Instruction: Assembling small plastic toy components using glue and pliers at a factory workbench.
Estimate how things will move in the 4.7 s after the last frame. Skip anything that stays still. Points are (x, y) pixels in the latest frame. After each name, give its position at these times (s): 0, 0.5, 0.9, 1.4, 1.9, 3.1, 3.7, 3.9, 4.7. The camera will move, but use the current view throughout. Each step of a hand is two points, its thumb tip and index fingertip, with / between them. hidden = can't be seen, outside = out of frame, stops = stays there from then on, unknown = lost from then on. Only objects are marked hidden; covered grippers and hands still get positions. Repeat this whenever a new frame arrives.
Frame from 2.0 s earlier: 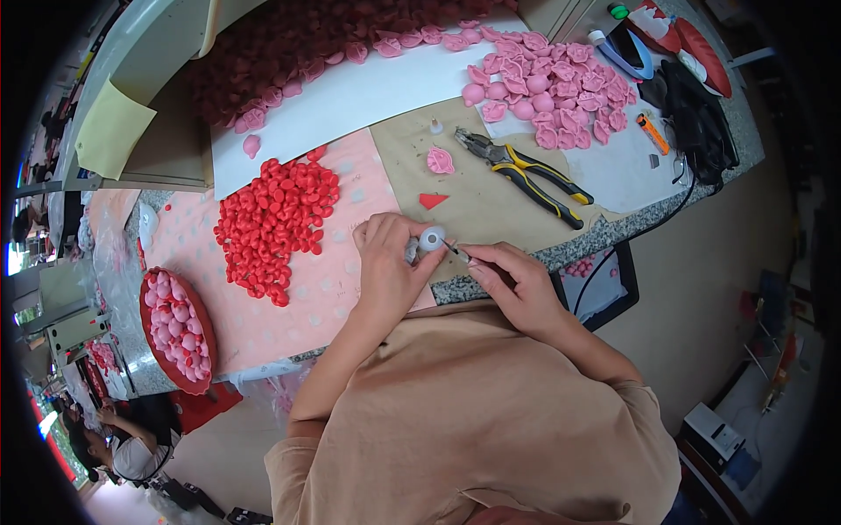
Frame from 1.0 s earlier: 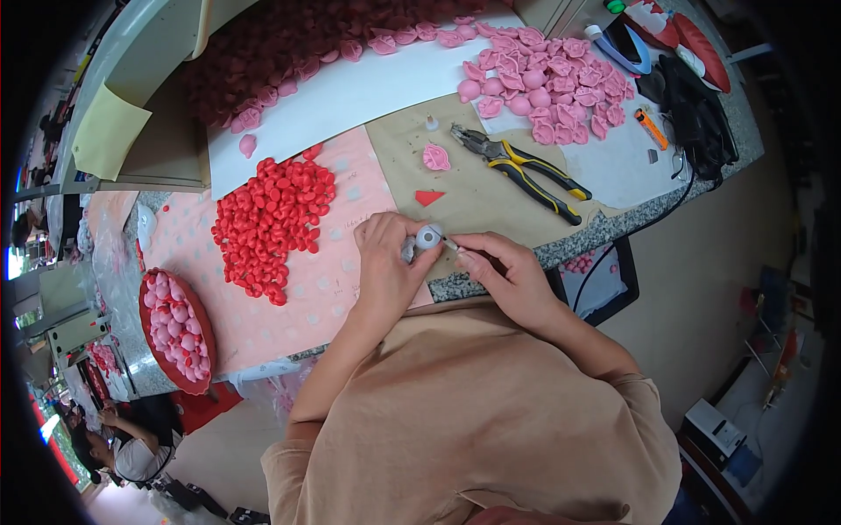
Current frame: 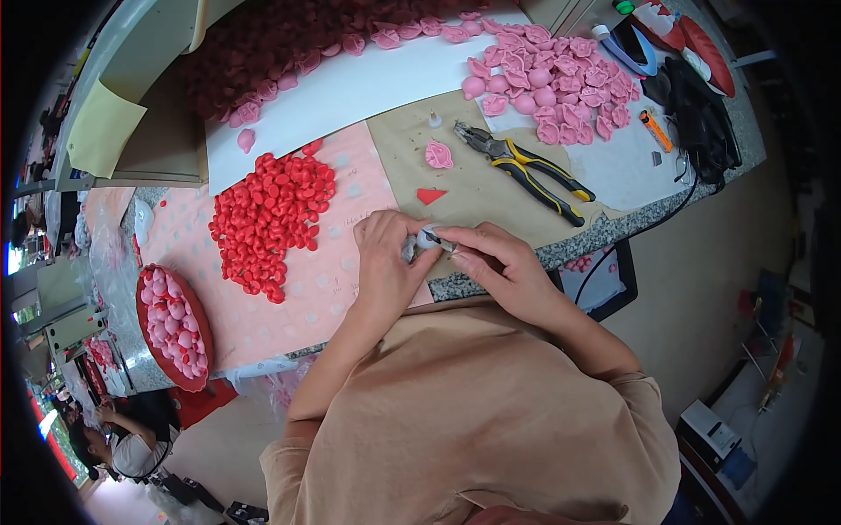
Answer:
pink utility knife: (469, 256) (470, 250) (471, 248) (470, 253) (485, 266) (483, 262) (478, 271) (479, 262) (471, 262)
left hand: (434, 250)/(422, 229) (436, 248)/(424, 228) (438, 245)/(430, 222) (436, 249)/(431, 222) (438, 250)/(433, 223) (436, 251)/(432, 219) (441, 254)/(430, 211) (441, 253)/(432, 209) unknown
right hand: (461, 263)/(442, 235) (460, 254)/(441, 231) (463, 249)/(443, 223) (460, 257)/(438, 225) (468, 246)/(446, 216) (467, 244)/(441, 218) (465, 250)/(445, 223) (469, 256)/(450, 222) (466, 269)/(445, 235)

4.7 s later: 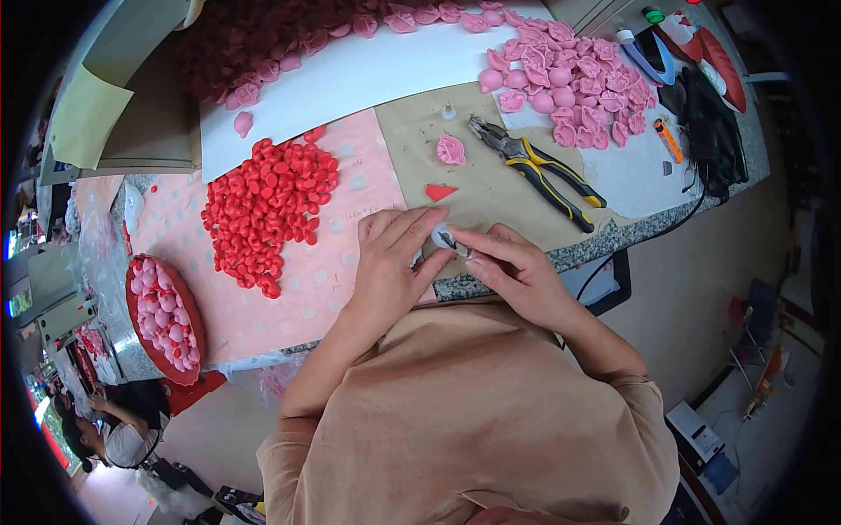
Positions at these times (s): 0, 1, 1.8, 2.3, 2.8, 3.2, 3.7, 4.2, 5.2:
pink utility knife: (478, 264) (475, 264) (483, 257) (490, 255) (500, 258) (497, 253) stops
right hand: (472, 271)/(453, 234) (466, 272)/(452, 233) (473, 263)/(455, 230) (479, 262)/(458, 221) (484, 258)/(457, 228) (485, 258)/(459, 223) (484, 253)/(459, 222) (485, 259)/(459, 226) (485, 261)/(456, 229)

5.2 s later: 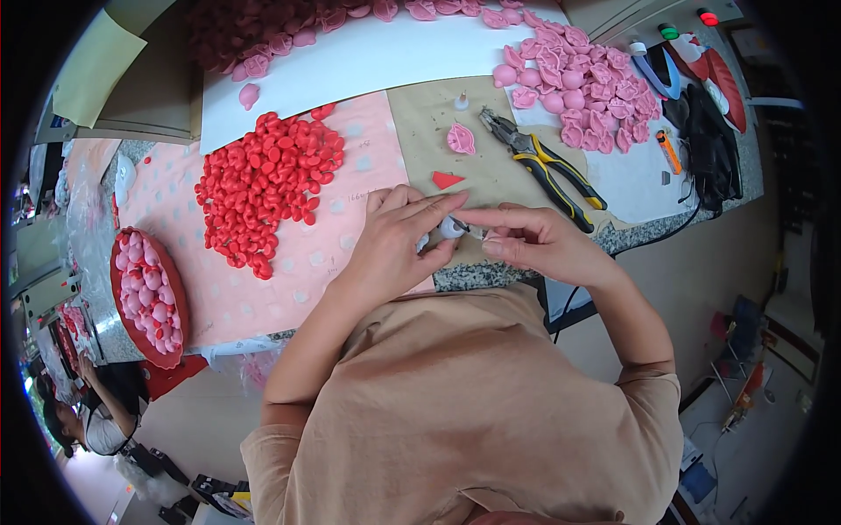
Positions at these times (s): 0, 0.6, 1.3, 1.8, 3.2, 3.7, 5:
pink utility knife: (499, 241) (499, 236) (497, 244) (501, 241) (493, 267) (494, 258) (506, 267)
left hand: (445, 245)/(461, 195) (446, 244)/(463, 195) (453, 244)/(442, 214) (453, 244)/(449, 217) stops
right hand: (489, 252)/(460, 219) (490, 250)/(460, 216) (488, 259)/(459, 219) (493, 255)/(462, 221) (478, 264)/(455, 226) (476, 263)/(452, 230) (486, 248)/(450, 224)

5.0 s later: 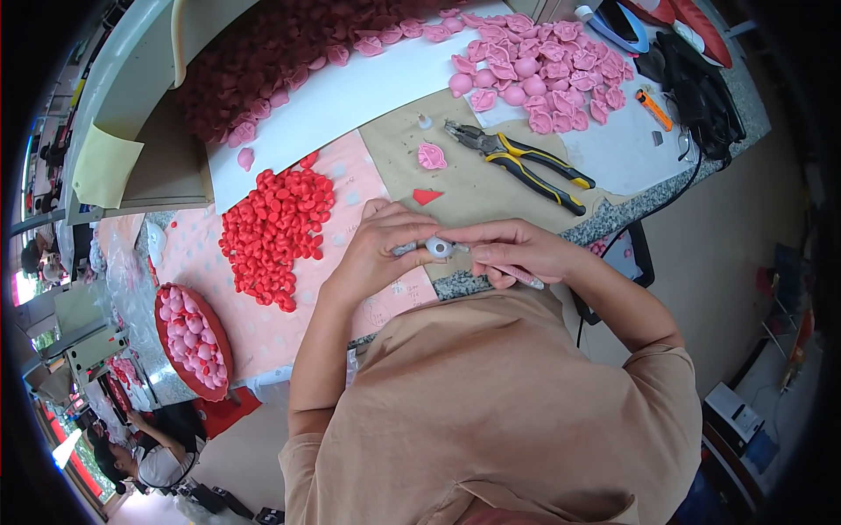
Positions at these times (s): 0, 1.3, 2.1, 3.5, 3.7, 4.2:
pink utility knife: (501, 266) (488, 263) (484, 260) (498, 259) stops
right hand: (475, 252)/(442, 236) (476, 274)/(448, 240) (475, 267)/(450, 237) (482, 265)/(452, 238) stops

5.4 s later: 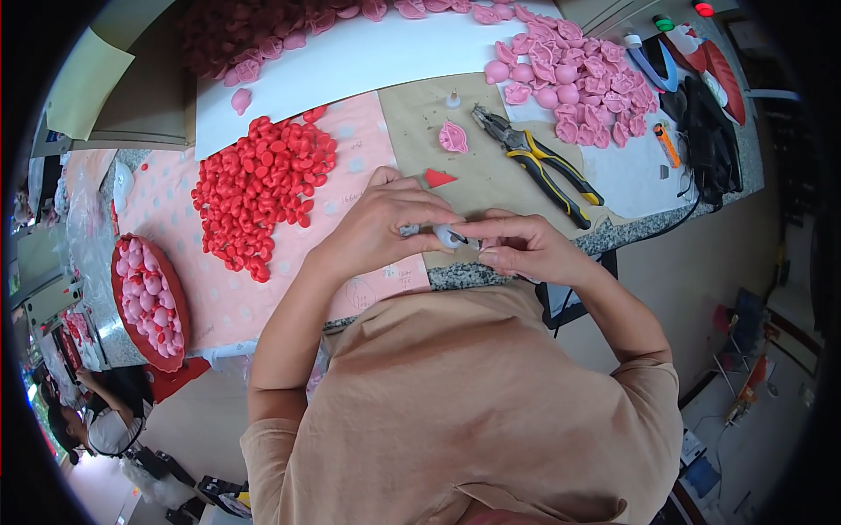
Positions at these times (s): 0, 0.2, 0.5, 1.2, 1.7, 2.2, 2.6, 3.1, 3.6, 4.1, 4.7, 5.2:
pink utility knife: (495, 255) (495, 252) (500, 256) (508, 257) (503, 260) (492, 267) (492, 265) (489, 260) (492, 255) (512, 255) (518, 256) (528, 267)
left hand: (439, 251)/(448, 220) (440, 250)/(450, 219) (440, 249)/(449, 220) (441, 251)/(451, 224) (441, 252)/(452, 223) (458, 250)/(442, 205) (455, 245)/(445, 211) (455, 246)/(446, 213) (448, 250)/(446, 216) (447, 254)/(449, 222) (450, 248)/(465, 202) (460, 244)/(469, 218)
right hand: (483, 262)/(453, 230) (481, 259)/(453, 230) (480, 256)/(454, 228) (490, 255)/(459, 219) (482, 258)/(454, 229) (478, 259)/(462, 219) (480, 262)/(463, 220) (476, 265)/(455, 224) (484, 260)/(461, 227) (503, 236)/(480, 200) (522, 231)/(477, 215) (533, 235)/(466, 221)

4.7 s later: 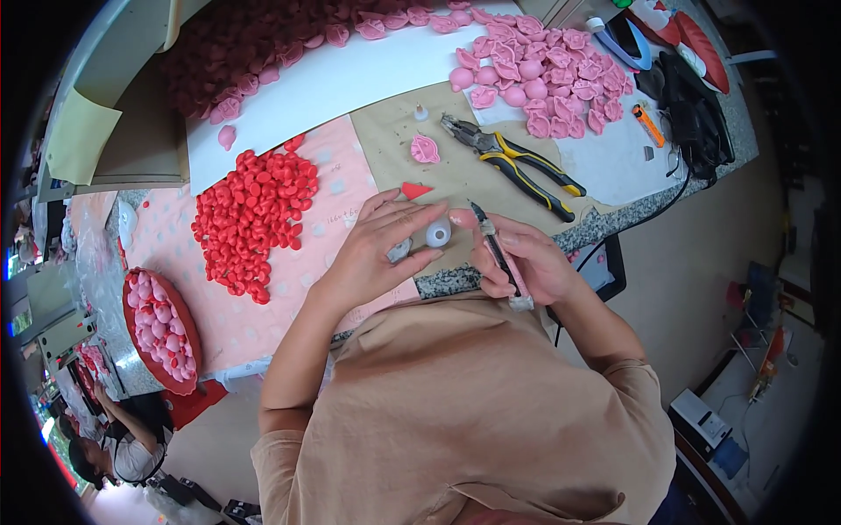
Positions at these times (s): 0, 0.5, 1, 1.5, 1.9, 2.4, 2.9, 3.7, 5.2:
small white plastic glue bottle: (438, 234) hidden hidden hidden hidden hidden (445, 237) (445, 237) (385, 232)
pink utility knife: (502, 257) (507, 267) (482, 295) (424, 246) (367, 271) (374, 280) (587, 183) (593, 156) (593, 156)
left hand: (435, 257)/(444, 210) (435, 252)/(438, 226) (293, 271)/(306, 269) (311, 388)/(309, 390) (328, 307)/(313, 279) (330, 272)/(331, 266) (263, 329)/(277, 351) (416, 273)/(411, 216) (370, 253)/(351, 218)
right hand: (501, 233)/(458, 222) (505, 235)/(443, 229) (482, 280)/(412, 256) (387, 237)/(336, 219) (369, 289)/(302, 211) (382, 296)/(306, 235) (573, 194)/(577, 120) (634, 156)/(639, 167) (730, 299)/(724, 276)

